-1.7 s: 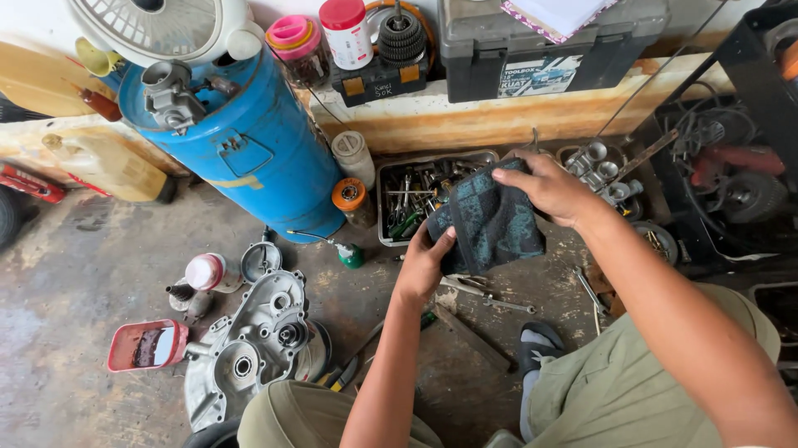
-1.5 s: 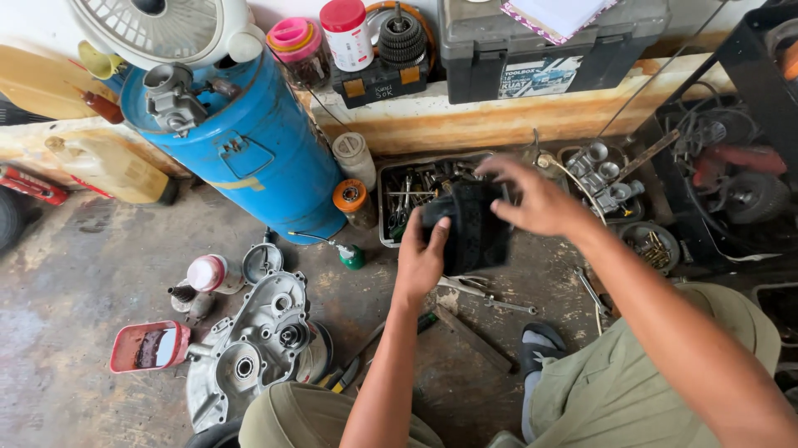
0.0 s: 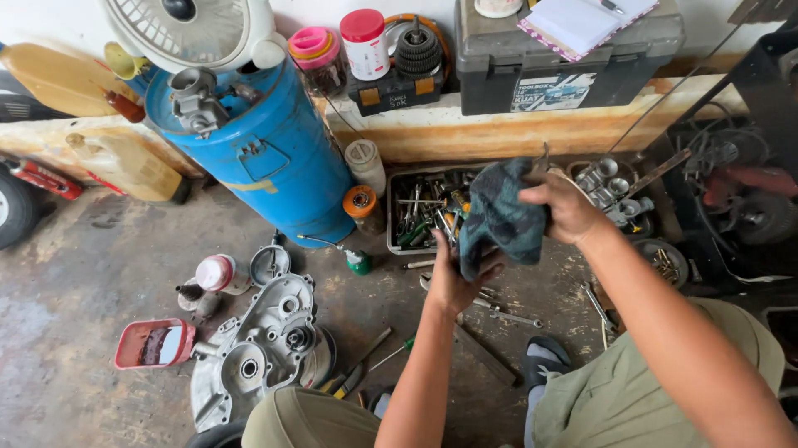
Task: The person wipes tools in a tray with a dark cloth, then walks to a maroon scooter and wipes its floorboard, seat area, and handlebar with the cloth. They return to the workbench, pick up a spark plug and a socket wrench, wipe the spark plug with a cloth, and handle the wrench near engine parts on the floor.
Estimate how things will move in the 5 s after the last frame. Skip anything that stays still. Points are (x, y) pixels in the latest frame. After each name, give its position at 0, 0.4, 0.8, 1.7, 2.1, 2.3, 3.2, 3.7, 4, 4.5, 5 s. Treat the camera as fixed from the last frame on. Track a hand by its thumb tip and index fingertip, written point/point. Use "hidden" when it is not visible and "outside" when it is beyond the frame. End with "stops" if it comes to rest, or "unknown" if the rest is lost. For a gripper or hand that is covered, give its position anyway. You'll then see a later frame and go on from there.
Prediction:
dark teal patterned cloth: (501, 217) (500, 229) (497, 218) (454, 200) (459, 202) (463, 186) (464, 171) (438, 230) (430, 214) (444, 224) (457, 212)
left hand: (433, 228)/(488, 231) (419, 247)/(415, 249) (407, 236)/(402, 218) (376, 217)/(373, 212) (377, 205)/(369, 191) (386, 204)/(379, 195) (382, 184)/(374, 192) (427, 196)/(417, 208) (409, 199)/(410, 194) (405, 201)/(405, 202) (492, 261)/(474, 214)
right hand: (517, 193)/(503, 188) (552, 199)/(571, 171) (564, 188)/(563, 142) (520, 184)/(519, 165) (525, 164)/(524, 138) (531, 150)/(532, 141) (534, 127)/(535, 124) (443, 191)/(443, 196) (464, 173)/(473, 144) (469, 222)/(462, 196) (464, 205)/(459, 209)

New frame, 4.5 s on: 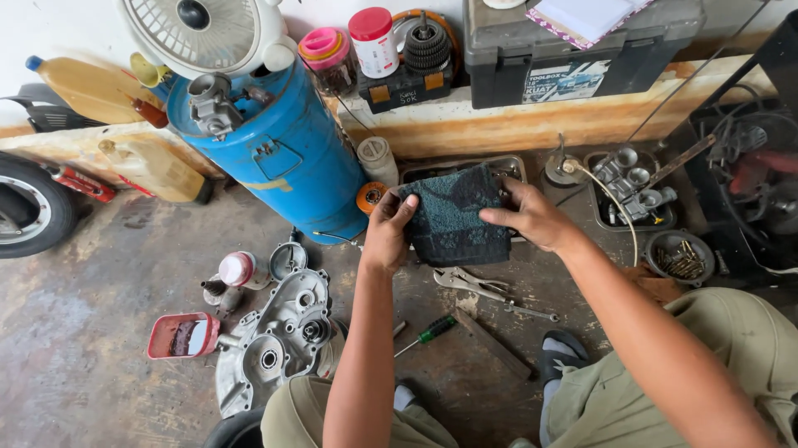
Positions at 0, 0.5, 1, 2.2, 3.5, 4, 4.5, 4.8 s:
dark teal patterned cloth: (455, 217) (468, 204) (485, 237) (454, 255) (382, 242) (95, 300) outside hidden
left hand: (415, 195)/(416, 195) (505, 252)/(486, 206) (469, 227)/(448, 204) (420, 247)/(429, 237) (343, 248)/(347, 248) (1, 406)/(50, 372) unknown
right hand: (480, 214)/(473, 189) (475, 197)/(470, 201) (485, 210)/(477, 214) (482, 212)/(470, 216) (382, 218)/(386, 212) (85, 230)/(112, 246) unknown

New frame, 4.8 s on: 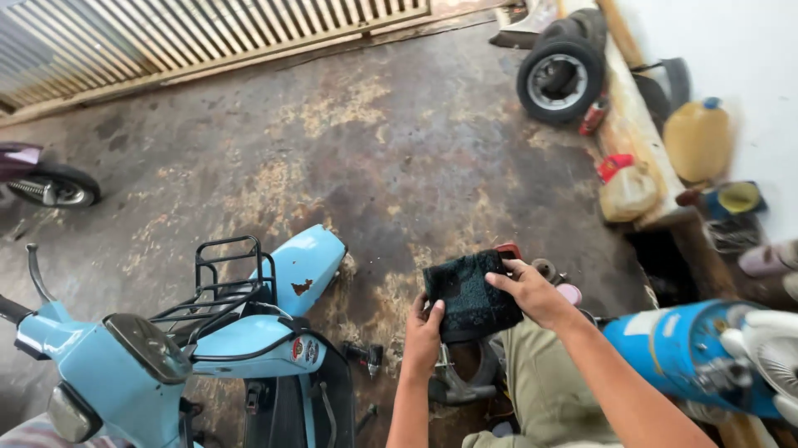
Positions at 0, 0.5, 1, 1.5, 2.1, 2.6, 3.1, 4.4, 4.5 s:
dark teal patterned cloth: (471, 295) (397, 175) (303, 134) (180, 108) (3, 154) outside outside outside outside
left hand: (439, 306)/(435, 289) (379, 186)/(371, 186) (290, 153)/(290, 151) (167, 121)/(169, 123) outside outside outside outside outside
right hand: (493, 279)/(489, 267) (406, 158)/(403, 161) (298, 104)/(298, 111) (174, 83)/(177, 90) outside/(3, 143) outside outside outside outside

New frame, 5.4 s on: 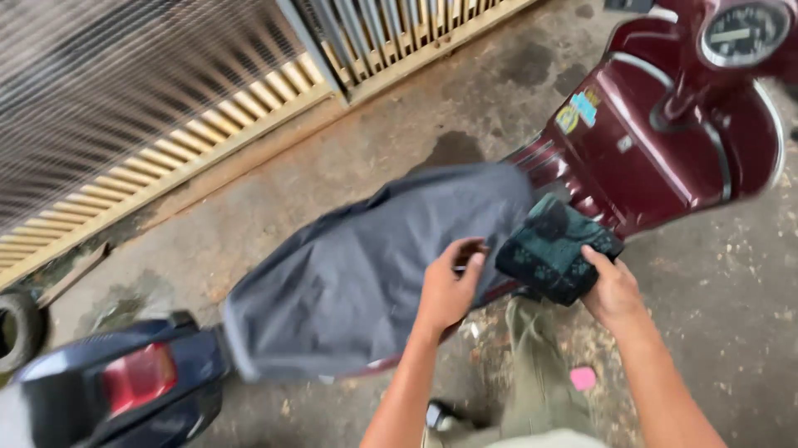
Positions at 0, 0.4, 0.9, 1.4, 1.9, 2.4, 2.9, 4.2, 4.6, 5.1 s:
dark teal patterned cloth: (557, 249) (562, 156) (374, 245) (185, 391) (129, 312) (206, 224) (280, 149) (530, 160) (484, 183) (484, 150)
left hand: (479, 257)/(482, 242) (449, 140)/(451, 137) (330, 266)/(318, 252) (166, 419)/(177, 403) (111, 334)/(122, 325) (187, 216)/(198, 211) (273, 133)/(284, 133) (514, 140)/(516, 145) (501, 150)/(501, 155) (498, 149)/(496, 155)
right hand: (583, 243)/(579, 240) (574, 150)/(576, 157) (397, 242)/(385, 235) (177, 383)/(189, 385) (126, 300)/(140, 306) (204, 222)/(213, 222) (273, 153)/(281, 157) (507, 174)/(521, 151) (468, 184)/(489, 179) (467, 156)/(482, 153)

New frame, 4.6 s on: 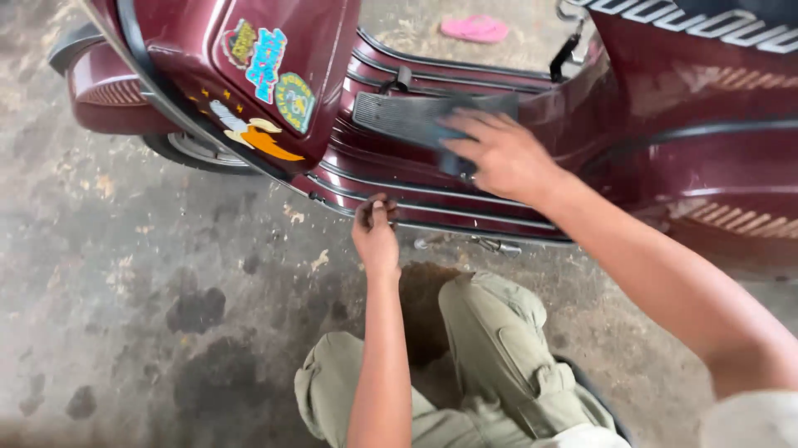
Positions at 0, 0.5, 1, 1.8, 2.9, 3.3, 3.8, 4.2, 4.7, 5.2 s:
dark teal patterned cloth: (459, 139) (413, 203) (439, 243) (415, 255) (379, 257) (481, 197) (503, 209) (515, 216) (498, 290) (455, 68)
left hand: (378, 204)/(384, 197) (384, 204)/(392, 199) (423, 235)/(427, 220) (399, 258)/(407, 245) (337, 234)/(341, 228) (340, 237)/(344, 229) (327, 254)/(331, 247) (347, 250)/(350, 244) (386, 247)/(392, 241) (363, 248)/(370, 238)
right hand: (482, 164)/(446, 141) (446, 219)/(421, 198) (473, 265)/(452, 223) (442, 236)/(435, 252) (399, 251)/(398, 254) (474, 214)/(486, 217) (489, 185)/(495, 189) (526, 188)/(529, 190) (512, 270)/(509, 262) (487, 67)/(466, 34)

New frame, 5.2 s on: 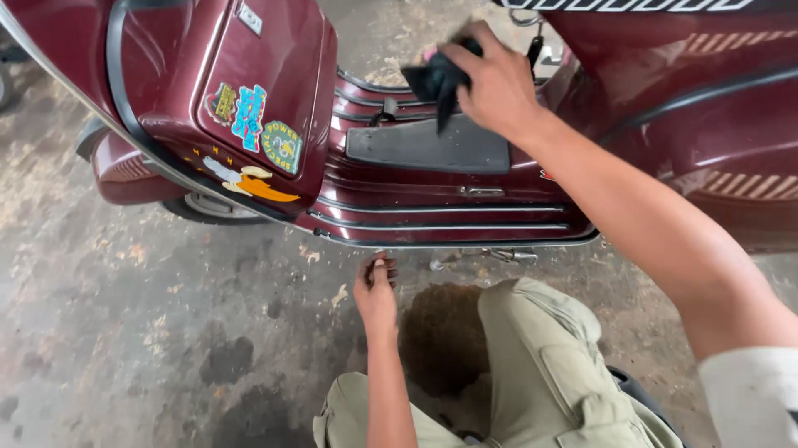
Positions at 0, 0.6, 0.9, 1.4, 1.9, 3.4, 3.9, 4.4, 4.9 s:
dark teal patterned cloth: (439, 81) (483, 236) (505, 314) (631, 282) (715, 353) (447, 311) (436, 270) (391, 161) (400, 182)
left hand: (379, 266)/(385, 256) (386, 314)/(391, 309) (394, 336)/(400, 329) (530, 376)/(528, 384) (644, 303)/(548, 307) (415, 301)/(404, 328) (398, 260)/(390, 284) (341, 138)/(347, 182) (359, 169)/(363, 198)
right hand: (469, 75)/(443, 49) (468, 132)/(465, 121) (501, 280)/(505, 283) (653, 287)/(668, 304) outside (247, 2)/(264, 19) (359, 87)/(367, 107) (273, 36)/(290, 54) (287, 49)/(293, 64)

